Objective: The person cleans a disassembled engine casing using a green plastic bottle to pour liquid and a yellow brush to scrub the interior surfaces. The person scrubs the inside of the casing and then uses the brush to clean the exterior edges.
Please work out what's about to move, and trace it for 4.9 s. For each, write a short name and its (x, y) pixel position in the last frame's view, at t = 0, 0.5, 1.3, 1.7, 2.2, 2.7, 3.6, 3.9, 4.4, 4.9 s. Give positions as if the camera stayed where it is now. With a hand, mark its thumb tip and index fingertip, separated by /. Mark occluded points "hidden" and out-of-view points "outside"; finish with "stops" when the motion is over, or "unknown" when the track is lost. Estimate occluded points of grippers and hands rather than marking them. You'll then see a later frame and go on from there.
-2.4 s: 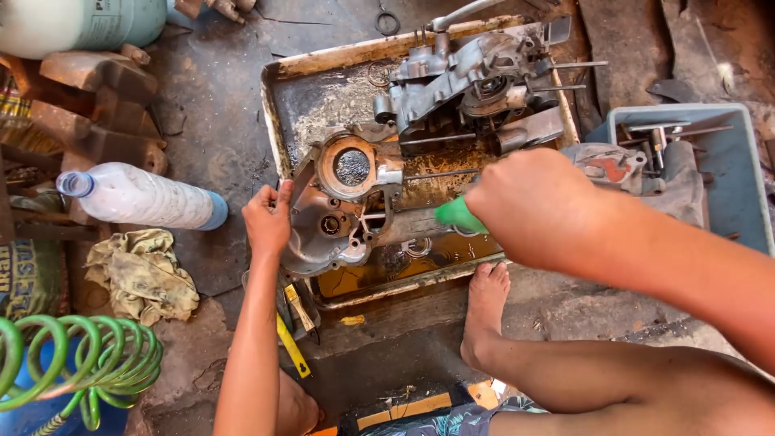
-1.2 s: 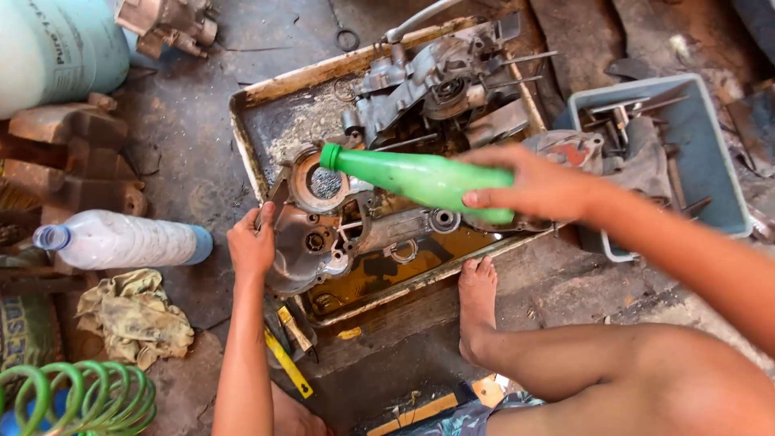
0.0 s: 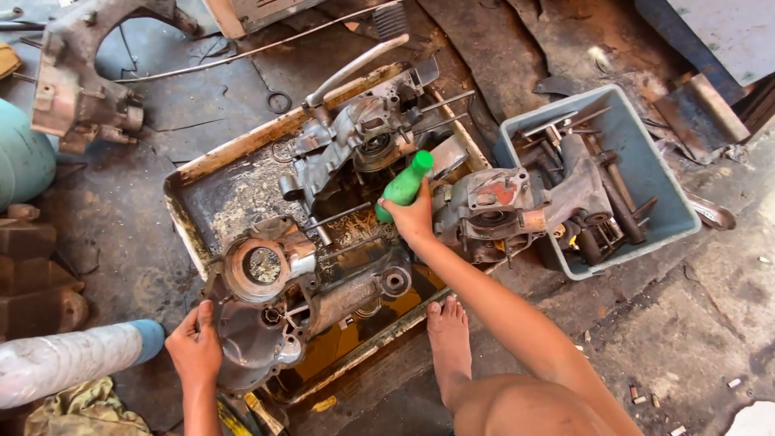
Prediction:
green plastic bottle: (403, 189) (388, 204) stops
metal engine casing half with round bore: (291, 299) (293, 291) (284, 310) (278, 302) (278, 311) (273, 312) (280, 310) (288, 306) (289, 301) (286, 299)
small clear plastic tub: (252, 414) (252, 414) (252, 414) (252, 414) (252, 414) (255, 415) outside (356, 401) (451, 324) (460, 296)
long yellow wire brush: (232, 423) (232, 423) (232, 423) (232, 423) (232, 423) (232, 423) outside (374, 410) (478, 337) (460, 322)
small yellow paintbrush with black tip: (264, 414) (264, 414) (264, 414) (264, 414) (264, 414) (264, 414) outside (374, 382) (472, 316) (476, 307)
left hand: (207, 301)/(216, 312) (209, 294)/(219, 300) (212, 304)/(227, 316) (191, 325)/(199, 304) (206, 333)/(209, 321) (202, 333)/(205, 319) (198, 330)/(201, 317) (196, 327)/(201, 314) (194, 322)/(199, 314) (191, 319)/(192, 313)
right hand: (381, 198)/(426, 175) (388, 225)/(421, 199) (373, 384)/(328, 369) (288, 387)/(270, 341) (293, 410)/(276, 396) (287, 410)/(293, 406) (331, 411)/(328, 405) (395, 348)/(391, 344) (499, 292)/(490, 284) (503, 313)/(504, 304)

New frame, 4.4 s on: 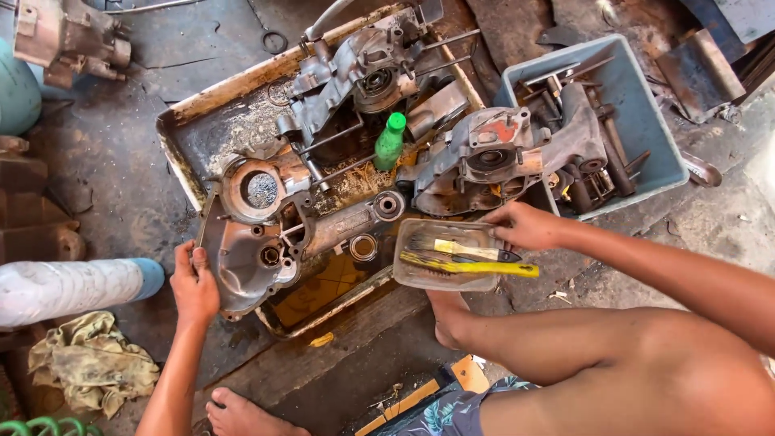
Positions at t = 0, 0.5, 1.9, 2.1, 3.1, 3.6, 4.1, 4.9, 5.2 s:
small clear plastic tub: (447, 254) (456, 236) (437, 239) stops
long yellow wire brush: (472, 265) (454, 262) (424, 245) stops
small yellow paintbrush with black tip: (466, 249) (469, 250) (449, 225) (449, 225) (449, 225) (485, 233) (341, 201) (257, 200) (266, 199)
left hand: (195, 250)/(199, 244) (191, 248)/(192, 244) (196, 245)/(197, 241) (196, 249)/(197, 245) (194, 249)/(198, 245) (194, 250)/(202, 246) (204, 237)/(206, 243) (213, 249)/(215, 267) (212, 249)/(214, 270)
right hand: (493, 228)/(484, 223) (494, 256)/(496, 249) (693, 235)/(669, 225) unknown

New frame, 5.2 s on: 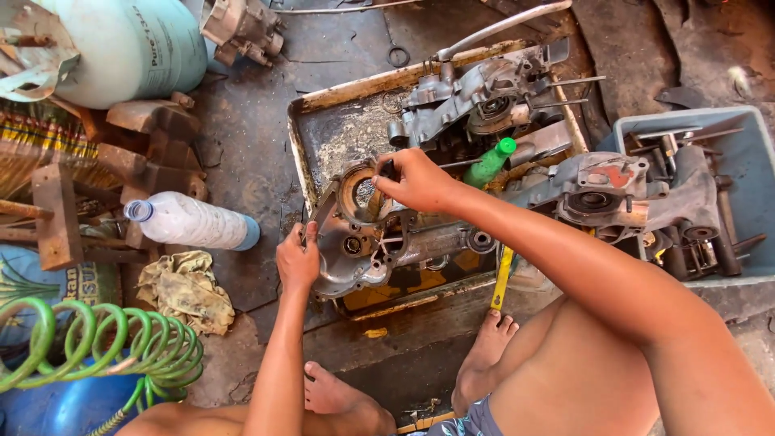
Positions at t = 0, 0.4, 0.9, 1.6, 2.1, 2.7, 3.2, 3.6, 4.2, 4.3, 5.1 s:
small yellow paintbrush with black tip: (379, 191) (367, 187) (371, 183) (369, 174) (370, 193) (373, 183) (383, 184) (405, 171) (417, 180) (419, 177) (413, 179)
right hand: (378, 184)/(376, 190) (369, 186)/(367, 187) (373, 199)/(370, 196) (375, 178)/(371, 172) (373, 198)/(368, 197) (375, 189)/(371, 187) (384, 187)/(381, 189) (412, 186)/(410, 188) (419, 180)/(412, 182) (420, 174)/(413, 175) (423, 192)/(423, 193)

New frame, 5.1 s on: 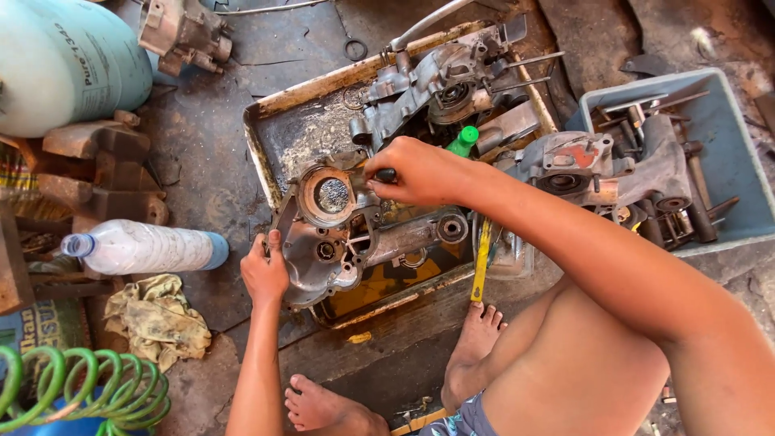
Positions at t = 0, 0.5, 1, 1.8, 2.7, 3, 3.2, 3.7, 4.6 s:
small yellow paintbrush with black tip: (371, 177) (364, 190) (363, 190) (351, 181) (318, 189) (332, 187) (333, 179) (332, 173) (335, 179)
right hand: (380, 190)/(380, 191) (375, 193)/(374, 194) (371, 198)/(374, 193) (355, 193)/(349, 191) (319, 199)/(317, 200) (332, 185)/(330, 186) (335, 187)/(339, 184) (356, 200)/(342, 199) (346, 223)/(336, 216)

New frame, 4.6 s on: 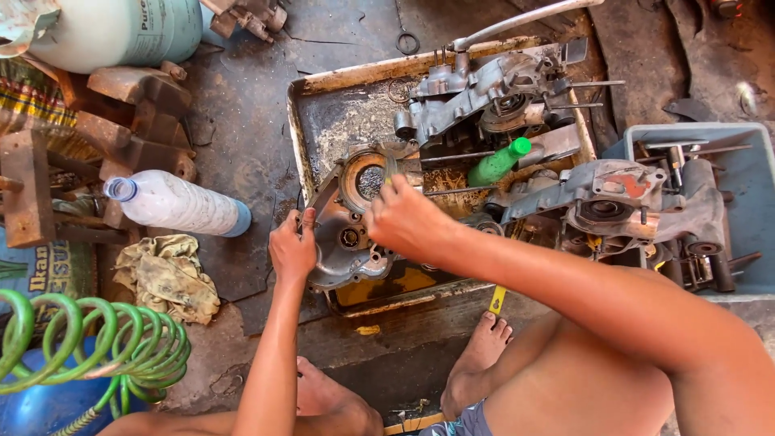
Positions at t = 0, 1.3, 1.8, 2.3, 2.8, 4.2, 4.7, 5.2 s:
small yellow paintbrush with black tip: (391, 172) (421, 144) (425, 159) (430, 170) (424, 169) (429, 179) (429, 181) (413, 166)
right hand: (393, 217)/(385, 209) (424, 143)/(426, 143) (424, 166)/(430, 165) (438, 183)/(443, 176) (434, 188)/(438, 184) (437, 193)/(438, 189) (435, 192)/(436, 190) (414, 183)/(419, 181)

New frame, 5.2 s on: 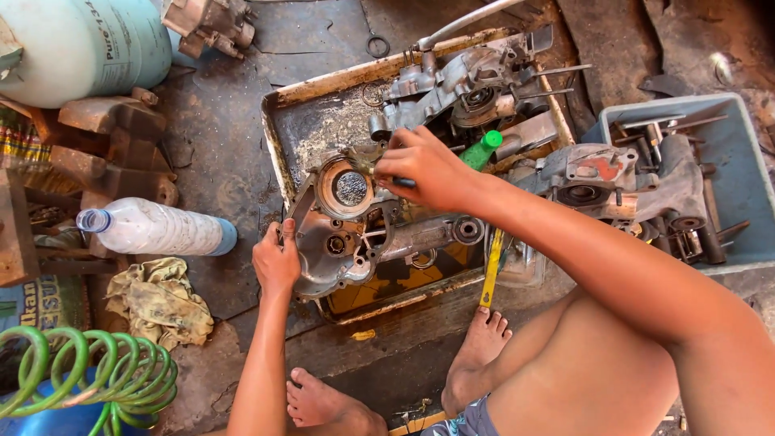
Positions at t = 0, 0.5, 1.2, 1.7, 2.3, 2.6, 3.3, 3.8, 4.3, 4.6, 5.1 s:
small yellow paintbrush with black tip: (379, 170) (347, 191) (352, 187) (382, 181) (410, 189) (412, 183) (393, 187) (378, 224) (387, 220) (373, 215) (378, 204)
right hand: (382, 186)/(387, 183) (342, 204)/(341, 202) (346, 197)/(344, 194) (376, 181)/(374, 184) (411, 192)/(407, 191) (415, 190)/(413, 189) (392, 193)/(389, 192) (383, 232)/(374, 232) (401, 236)/(392, 238) (392, 237)/(386, 235) (391, 223)/(384, 221)

